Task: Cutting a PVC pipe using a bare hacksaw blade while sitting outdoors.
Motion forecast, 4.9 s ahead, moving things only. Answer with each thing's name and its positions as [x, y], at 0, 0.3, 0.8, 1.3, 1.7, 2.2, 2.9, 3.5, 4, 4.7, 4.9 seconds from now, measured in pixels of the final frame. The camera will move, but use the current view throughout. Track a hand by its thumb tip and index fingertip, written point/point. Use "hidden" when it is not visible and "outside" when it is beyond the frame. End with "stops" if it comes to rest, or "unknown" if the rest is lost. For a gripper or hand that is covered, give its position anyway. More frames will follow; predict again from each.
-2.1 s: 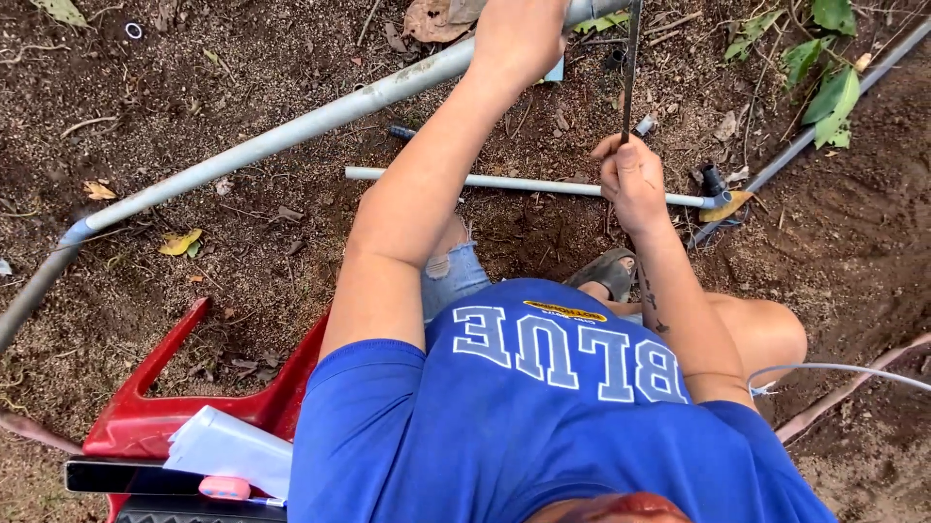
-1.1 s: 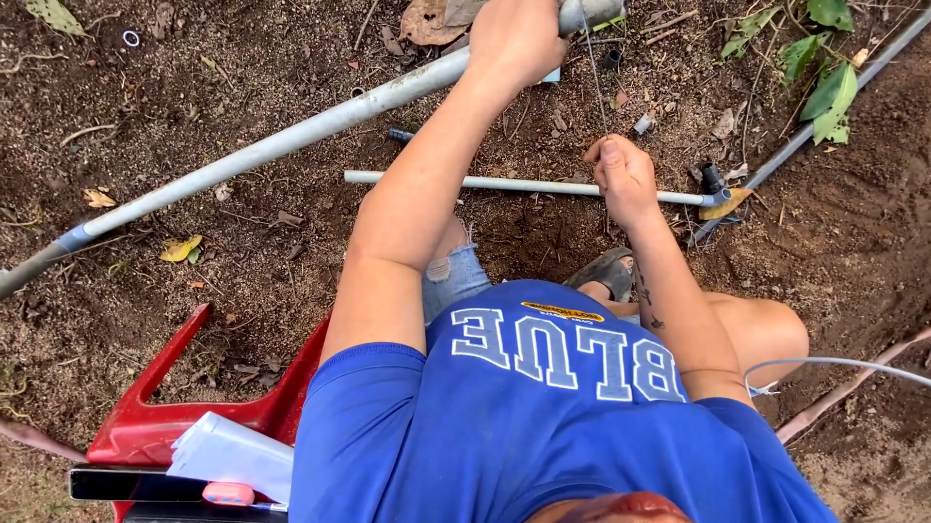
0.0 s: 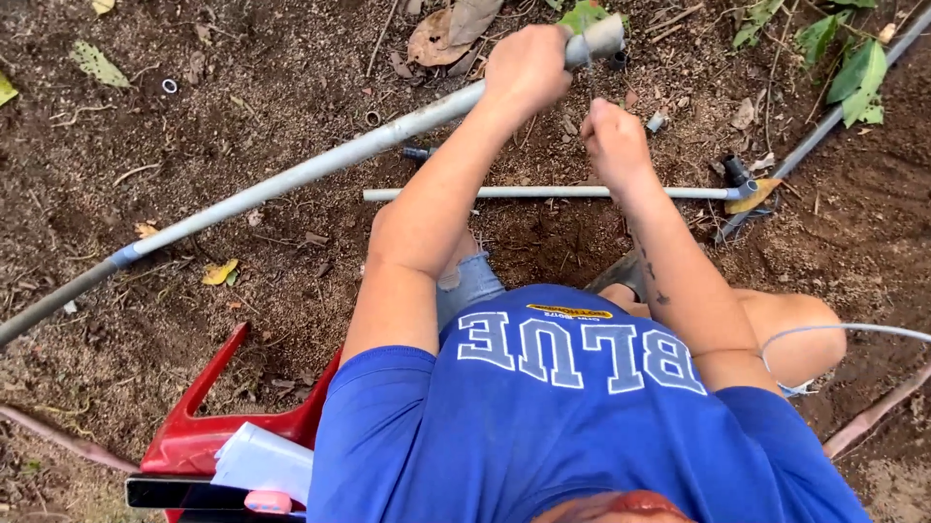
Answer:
hacksaw blade with black taped grip: [588, 46] [583, 59] [589, 37] [592, 37] [600, 29] [586, 49] [600, 21] [586, 44] [584, 40] [558, 23] [575, 14]
left hand: [552, 75]/[567, 63] [537, 65]/[560, 46] [559, 81]/[567, 75] [564, 82]/[571, 74] [571, 93]/[585, 82] [551, 71]/[570, 59] [575, 94]/[582, 85] [557, 79]/[555, 73] [552, 82]/[555, 64] [543, 70]/[544, 56] [562, 96]/[564, 85]
right hand: [599, 100]/[584, 138] [603, 133]/[588, 158] [588, 102]/[580, 136] [597, 107]/[592, 144] [604, 97]/[598, 137] [598, 130]/[591, 165] [606, 89]/[597, 124] [606, 124]/[592, 161] [601, 115]/[587, 153] [588, 117]/[574, 155] [597, 82]/[577, 123]

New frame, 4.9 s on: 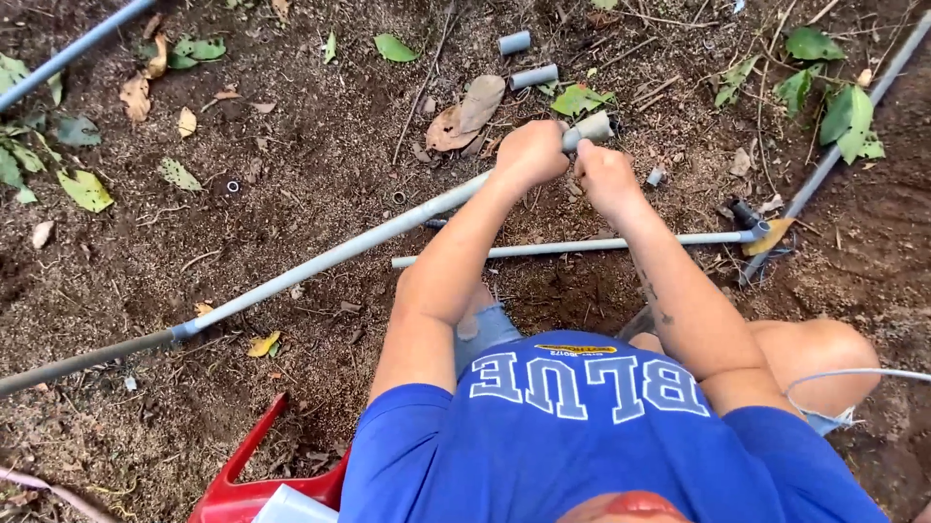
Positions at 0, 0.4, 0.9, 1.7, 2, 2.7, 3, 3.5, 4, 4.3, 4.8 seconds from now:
long grey PVC pipe with elbow: [346, 250] [349, 251] [346, 249] [343, 252] [337, 247] [324, 245] [335, 243] [351, 229] [357, 236] [355, 235] [349, 235]
hacksaw blade with black taped grip: [557, 96] [561, 98] [557, 101] [548, 101] [536, 95] [522, 106] [529, 103] [511, 105] [519, 93] stops
left hand: [557, 160]/[558, 152] [557, 168]/[560, 156] [552, 160]/[554, 148] [543, 161]/[544, 149] [539, 155]/[538, 142] [515, 140]/[511, 130] [527, 140]/[517, 126] [508, 151]/[494, 138] [526, 148]/[507, 134] [520, 149]/[507, 141] [509, 147]/[499, 134]
right hand: [584, 146]/[573, 181] [583, 147]/[573, 185] [582, 153]/[570, 188] [573, 160]/[558, 193] [576, 161]/[562, 196] [573, 184]/[557, 208] [577, 192]/[557, 198] [564, 193]/[549, 210] [561, 177]/[547, 208] [564, 179]/[550, 204] [558, 175]/[544, 210]

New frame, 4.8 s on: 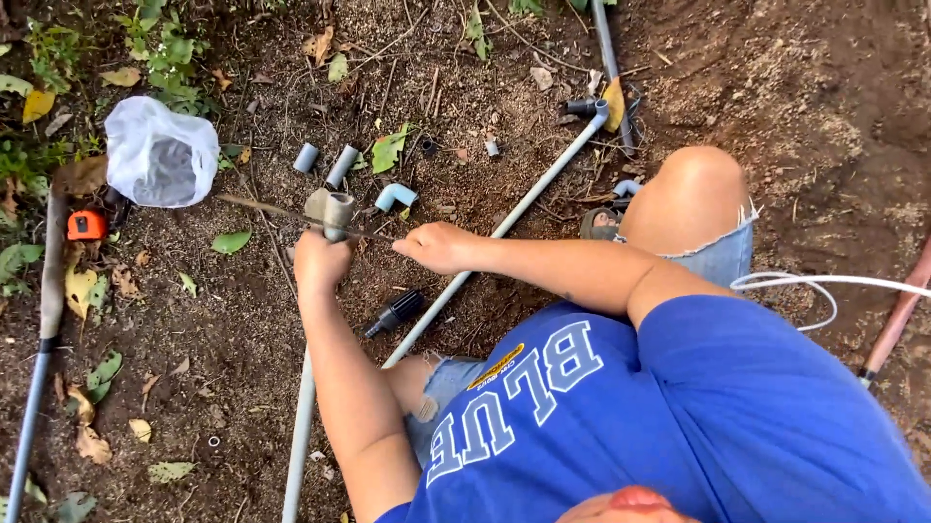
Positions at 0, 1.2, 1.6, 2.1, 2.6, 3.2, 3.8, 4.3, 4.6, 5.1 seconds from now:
hacksaw blade with black taped grip: [313, 221] [350, 217] [357, 213] [363, 217] [383, 164] [353, 169] [336, 159] [353, 174] [366, 200] [374, 202]
left hand: [358, 246]/[346, 242] [355, 220]/[347, 223] [361, 223]/[352, 216] [344, 220]/[329, 208] [362, 202]/[342, 209] [320, 194]/[276, 194] [334, 199]/[314, 187] [341, 209]/[328, 208] [352, 203]/[345, 206] [350, 202]/[342, 204]
right hand: [398, 243]/[420, 269] [406, 242]/[407, 226] [420, 236]/[438, 238] [415, 239]/[409, 235] [365, 193]/[354, 170] [359, 199]/[350, 185] [344, 197]/[338, 176] [383, 190]/[371, 183] [406, 224]/[400, 219] [426, 220]/[435, 237]

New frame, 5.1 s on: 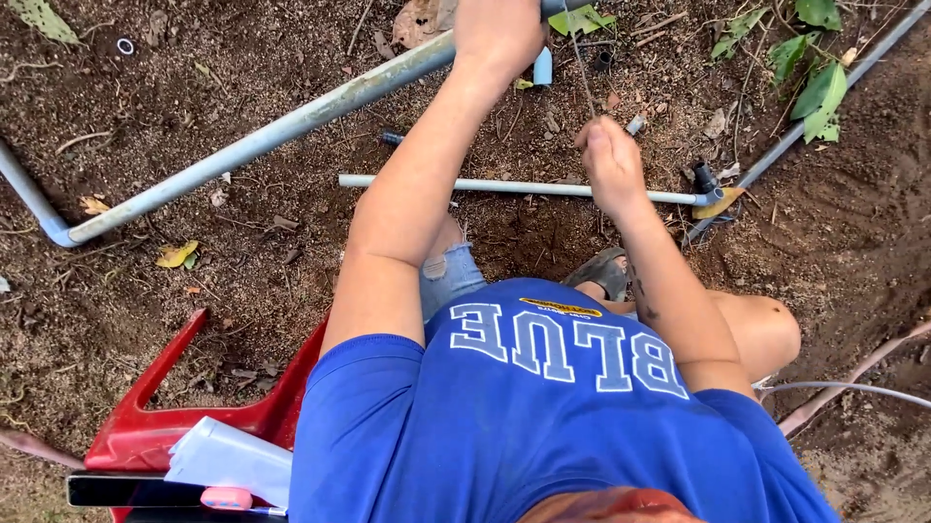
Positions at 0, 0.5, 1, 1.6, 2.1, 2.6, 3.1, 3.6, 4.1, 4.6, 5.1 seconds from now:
hacksaw blade with black taped grip: [577, 55] [560, 75] [564, 65] [569, 51] [562, 55] [567, 32] [561, 27] [551, 57] [551, 47] [569, 20] [558, 12]
left hand: [538, 20]/[528, 11] [523, 23]/[510, 7] [515, 31]/[531, 24] [527, 28]/[539, 23] [521, 35]/[527, 25] [523, 44]/[538, 43] [527, 40]/[530, 20] [515, 40]/[515, 26] [517, 41]/[518, 22] [538, 68]/[540, 51] [527, 47]/[528, 34]
right hand: [596, 128]/[572, 145] [581, 151]/[569, 184] [585, 138]/[570, 171] [585, 136]/[577, 168] [583, 154]/[572, 184] [583, 113]/[572, 149] [574, 123]/[559, 155] [569, 158]/[558, 188] [577, 139]/[560, 171] [583, 96]/[565, 142] [567, 109]/[549, 147]

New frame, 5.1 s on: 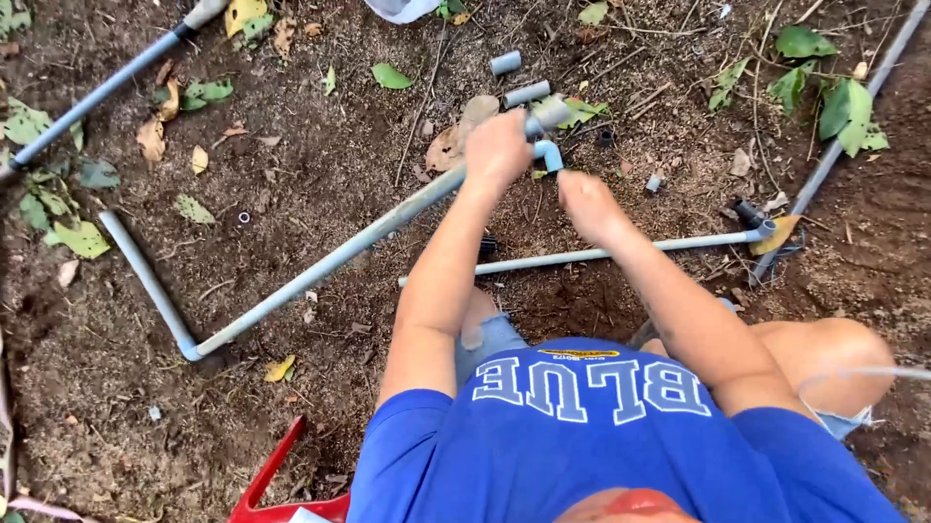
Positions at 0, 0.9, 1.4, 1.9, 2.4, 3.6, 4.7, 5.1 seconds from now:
hacksaw blade with black taped grip: [537, 116] [528, 134] [543, 120] [540, 119] [528, 122] [521, 122] [542, 112] [541, 108]
left hand: [524, 145]/[523, 137] [510, 142]/[502, 129] [531, 153]/[527, 140] [529, 149]/[528, 132] [508, 139]/[510, 129] [509, 144]/[499, 132] [535, 154]/[529, 141] [538, 154]/[532, 141]
right hand: [565, 183]/[559, 215] [576, 218]/[559, 237] [570, 187]/[568, 220] [568, 180]/[563, 211] [570, 200]/[554, 225] [569, 206]/[556, 233] [571, 176]/[563, 207] [571, 171]/[561, 198]

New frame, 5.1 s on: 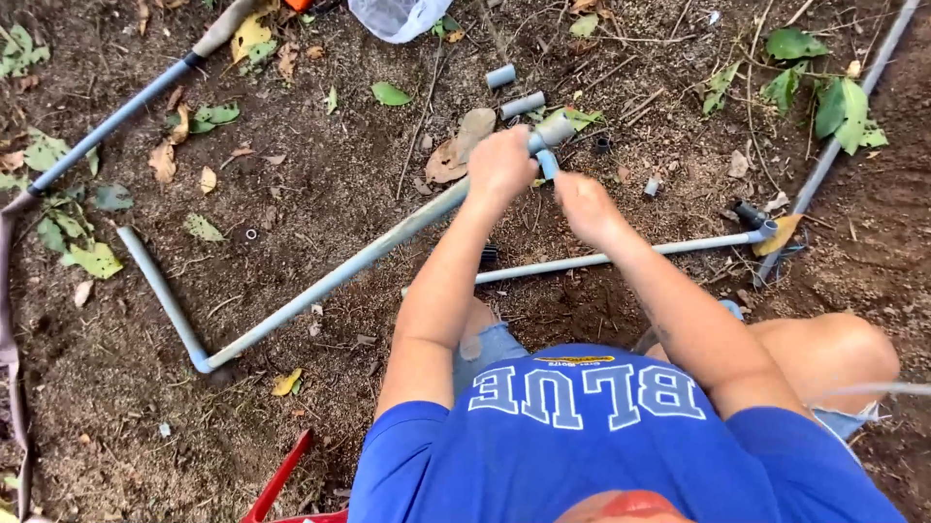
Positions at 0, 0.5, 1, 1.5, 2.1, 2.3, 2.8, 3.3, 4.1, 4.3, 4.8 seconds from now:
long grey PVC pipe with elbow: [352, 263] [333, 263] [334, 257] [341, 254] [346, 252] [347, 251] [339, 258] [336, 268] [340, 279] stops
hacksaw blade with black taped grip: [529, 119] [505, 127] [516, 136] [529, 151] [531, 149] [535, 154] [571, 176] [626, 131] [593, 150] [582, 146] [571, 141]
left hand: [529, 163]/[523, 151] [500, 150]/[495, 138] [489, 149]/[493, 137] [490, 147]/[502, 143] [495, 146]/[504, 140] [497, 146]/[503, 142] [505, 148]/[501, 139] [536, 145]/[519, 134] [532, 148]/[513, 163] [534, 155]/[519, 170] [539, 155]/[543, 162]
right hand: [562, 178]/[554, 205] [555, 205]/[542, 220] [560, 210]/[564, 241] [566, 212]/[567, 239] [561, 212]/[560, 238] [569, 212]/[569, 239] [586, 234]/[581, 242] [593, 175]/[584, 179] [563, 165]/[567, 146] [551, 159]/[561, 144] [551, 149]/[553, 141]

